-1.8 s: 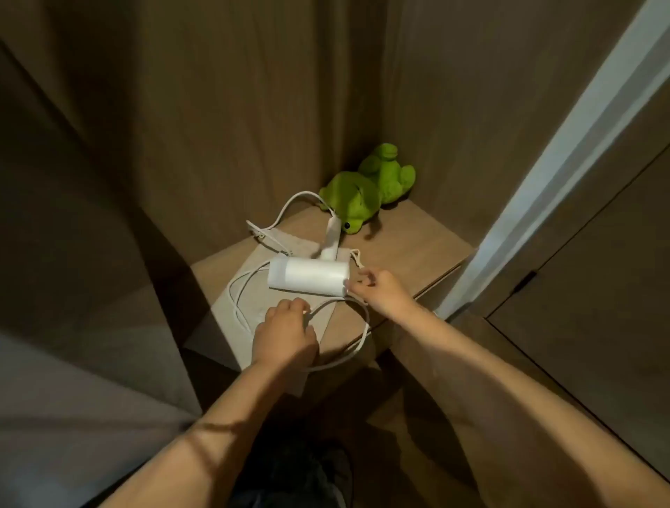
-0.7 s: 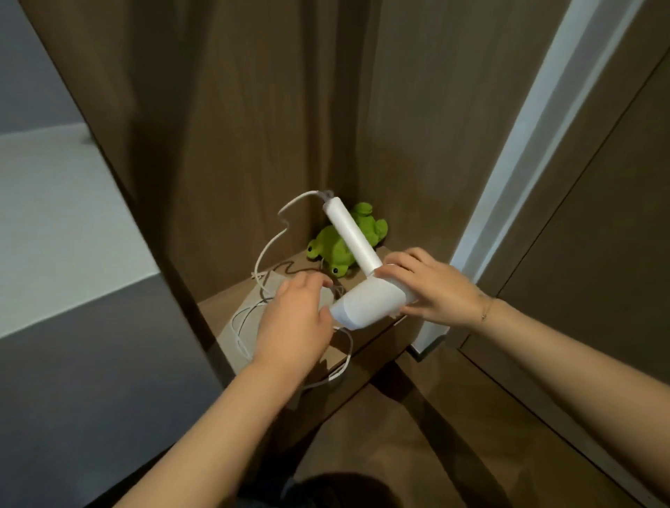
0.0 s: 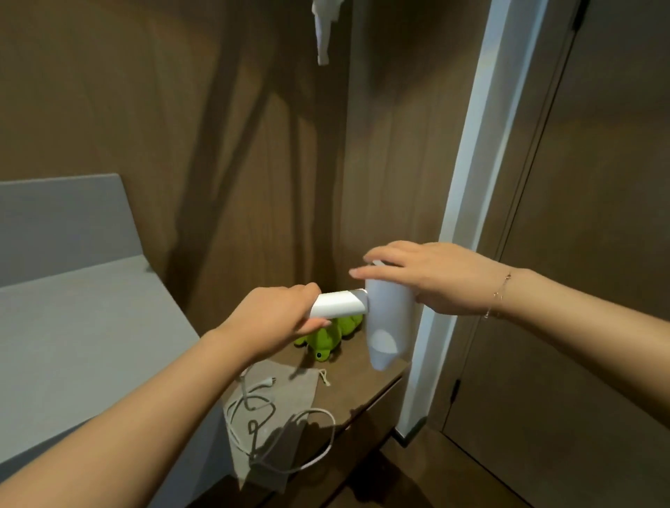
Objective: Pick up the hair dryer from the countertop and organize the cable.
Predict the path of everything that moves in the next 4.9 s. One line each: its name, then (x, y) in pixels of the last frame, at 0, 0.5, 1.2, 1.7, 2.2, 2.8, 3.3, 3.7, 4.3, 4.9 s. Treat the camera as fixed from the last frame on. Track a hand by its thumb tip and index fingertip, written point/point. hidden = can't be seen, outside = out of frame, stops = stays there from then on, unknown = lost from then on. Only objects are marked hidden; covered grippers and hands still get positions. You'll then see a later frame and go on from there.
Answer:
white corded hair dryer: (383, 309) (247, 219) outside outside outside outside outside outside outside outside
left hand: (331, 319)/(314, 303) (229, 289)/(230, 287) outside outside outside outside outside outside outside outside
right hand: (406, 292)/(353, 265) (292, 224)/(318, 217) outside outside outside (11, 221)/(39, 229) (7, 233)/(19, 236) (31, 206)/(42, 210) (29, 215)/(38, 219) (15, 223)/(15, 235)

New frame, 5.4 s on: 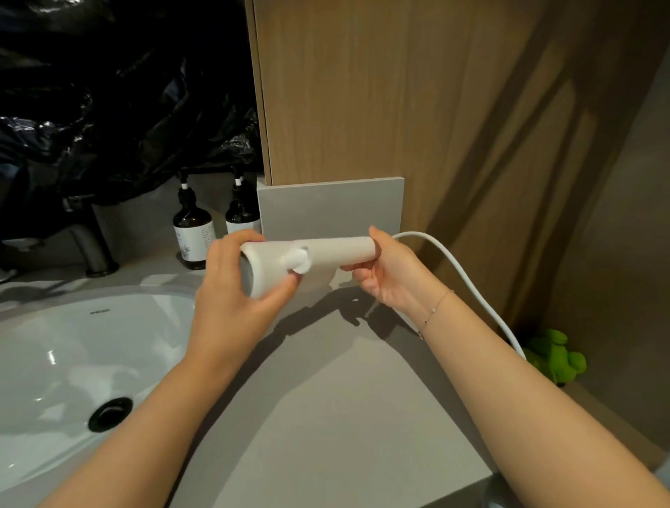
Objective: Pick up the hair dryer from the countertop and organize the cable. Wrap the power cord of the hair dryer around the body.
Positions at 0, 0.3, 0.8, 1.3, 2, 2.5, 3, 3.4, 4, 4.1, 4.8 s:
white corded hair dryer: (306, 264) (288, 269) (256, 257) (228, 252) (213, 245) (234, 249) (277, 277) (290, 292) (298, 316) (298, 313) (287, 256)
left hand: (295, 271)/(264, 240) (254, 258)/(239, 258) (219, 252)/(221, 258) (194, 253)/(217, 269) (183, 251)/(210, 269) (198, 245)/(197, 253) (244, 259)/(234, 252) (260, 267)/(259, 263) (270, 282)/(279, 285) (268, 281)/(280, 282) (248, 253)/(262, 254)
right hand: (365, 231)/(355, 246) (357, 239)/(349, 247) (364, 231)/(364, 235) (305, 237)/(295, 240) (366, 227)/(366, 236) (290, 326)/(300, 326) (325, 268)/(320, 268) (346, 246)/(350, 253) (375, 222)/(375, 249) (382, 218)/(379, 247) (371, 236)/(360, 262)

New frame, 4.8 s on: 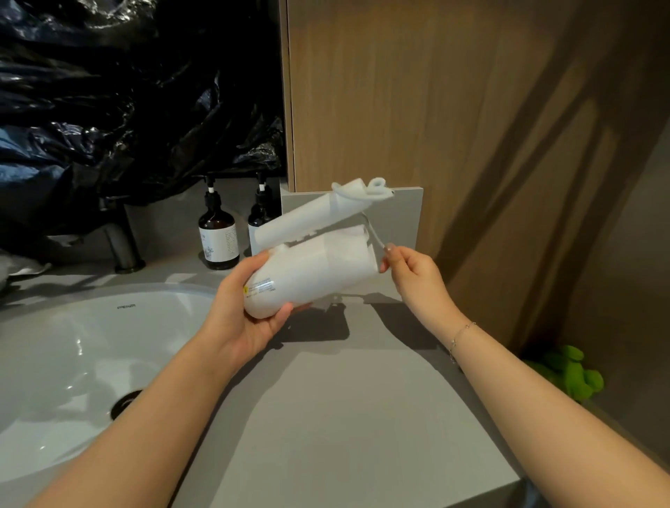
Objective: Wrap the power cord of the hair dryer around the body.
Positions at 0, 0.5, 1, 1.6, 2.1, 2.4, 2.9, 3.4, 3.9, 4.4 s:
white corded hair dryer: (310, 261) (287, 254) (307, 264) (343, 287) (366, 314) (369, 317) (359, 289) (345, 282) (329, 276) (334, 277)
left hand: (274, 256)/(285, 258) (253, 256)/(263, 257) (270, 254)/(266, 255) (309, 268)/(305, 264) (336, 284)/(338, 286) (339, 286)/(345, 292) (328, 281)/(347, 284) (317, 279)/(335, 283) (301, 274)/(313, 279) (299, 270)/(304, 271)
right hand: (390, 244)/(378, 269) (356, 297)/(354, 303) (391, 313)/(406, 325) (404, 269)/(440, 278) (426, 263)/(437, 262) (434, 242)/(450, 249) (432, 227)/(417, 249) (408, 268)/(401, 293) (392, 304)/(384, 312) (404, 325)/(398, 343)

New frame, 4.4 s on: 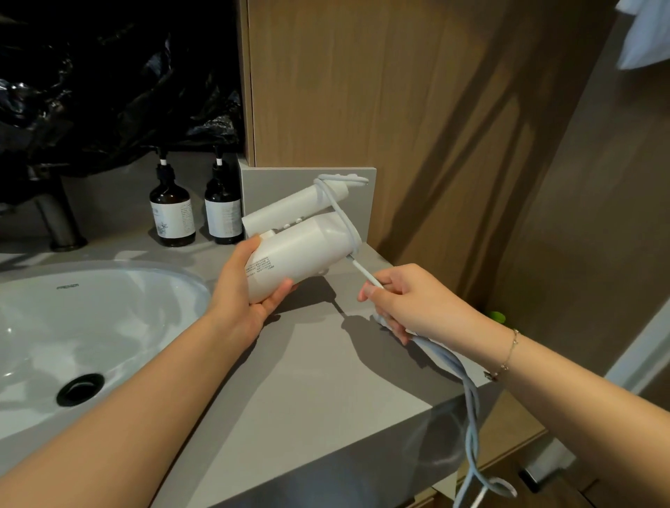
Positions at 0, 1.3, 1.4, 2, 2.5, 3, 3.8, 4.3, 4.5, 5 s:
white corded hair dryer: (297, 246) (315, 296) (313, 295) (281, 296) stops
left hand: (264, 238)/(268, 241) (294, 266)/(288, 286) (288, 262)/(280, 287) (382, 276)/(368, 269) (376, 266)/(365, 275) (368, 267)/(360, 268) (379, 274)/(360, 271) (373, 270)/(357, 268) stops
right hand: (361, 285)/(356, 301) (383, 286)/(374, 289) (380, 281)/(372, 283) (386, 266)/(390, 264) (489, 236)/(479, 251) (626, 267)/(633, 257) (481, 344)/(464, 329) (460, 322)/(481, 341) (510, 348)/(534, 361) (626, 354)/(596, 343)

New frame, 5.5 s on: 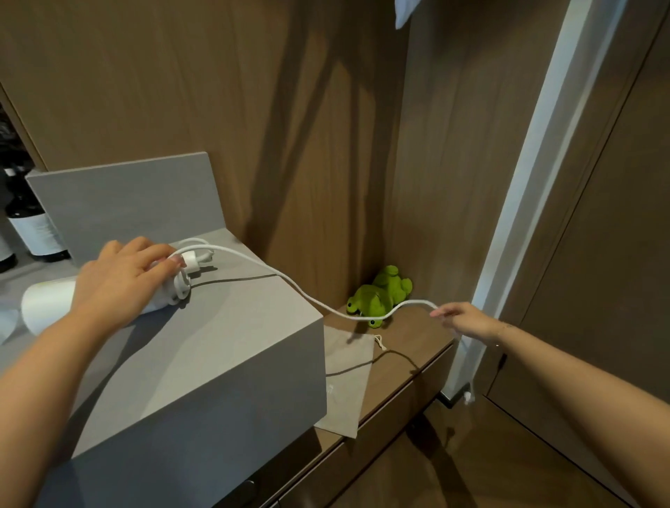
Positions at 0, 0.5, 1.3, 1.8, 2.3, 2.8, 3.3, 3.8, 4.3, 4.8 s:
white corded hair dryer: (73, 300) (73, 300) (115, 281) (53, 257) (10, 247) (24, 255) (3, 276) (15, 258) (84, 257) (94, 271)
left hand: (175, 255)/(176, 259) (171, 254)/(174, 262) (124, 308)/(126, 252) (53, 259)/(47, 233) (31, 245)/outside (40, 246)/(19, 242) outside/(2, 264) (35, 251)/(6, 240) (94, 283)/(87, 244) (103, 300)/(100, 262)
right hand: (444, 323)/(431, 322) (231, 247)/(227, 240) (150, 202)/(156, 211) (149, 199)/(143, 213) (144, 232)/(146, 235) (122, 261)/(129, 266) (143, 227)/(144, 228) (138, 223)/(182, 235) (98, 210)/(96, 217) (66, 226)/(98, 211)

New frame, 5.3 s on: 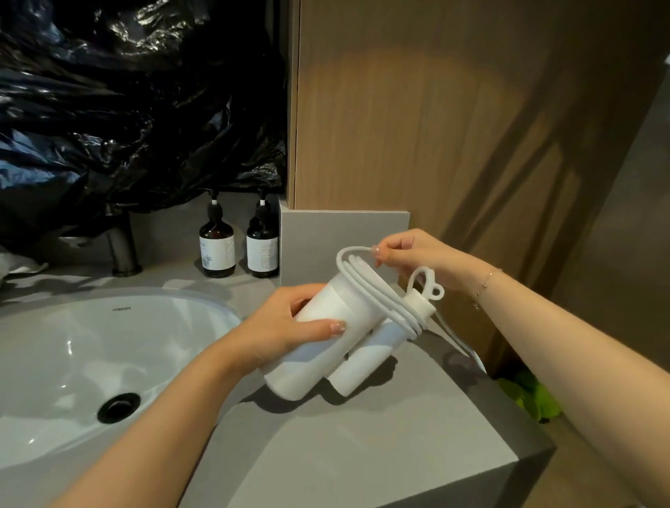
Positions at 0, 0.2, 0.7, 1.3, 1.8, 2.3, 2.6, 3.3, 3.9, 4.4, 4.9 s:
white corded hair dryer: (335, 335) (327, 315) (299, 302) (284, 302) (283, 303) (318, 321) (304, 314) (313, 322) (364, 390) (367, 393) (367, 308)
left hand: (345, 328)/(356, 306) (325, 300)/(337, 293) (305, 276)/(306, 286) (288, 271)/(284, 283) (287, 272)/(282, 288) (325, 291)/(320, 303) (301, 276)/(306, 298) (316, 285)/(319, 305) (388, 350)/(383, 365) (379, 358)/(380, 373) (363, 282)/(382, 297)
right hand: (370, 252)/(371, 270) (378, 282)/(380, 291) (363, 284)/(363, 298) (373, 283)/(375, 286) (396, 302)/(387, 296) (407, 285)/(401, 285) (430, 283)/(422, 281) (465, 246)/(453, 238) (395, 298)/(398, 296) (387, 308)/(386, 321) (440, 327)/(452, 355)

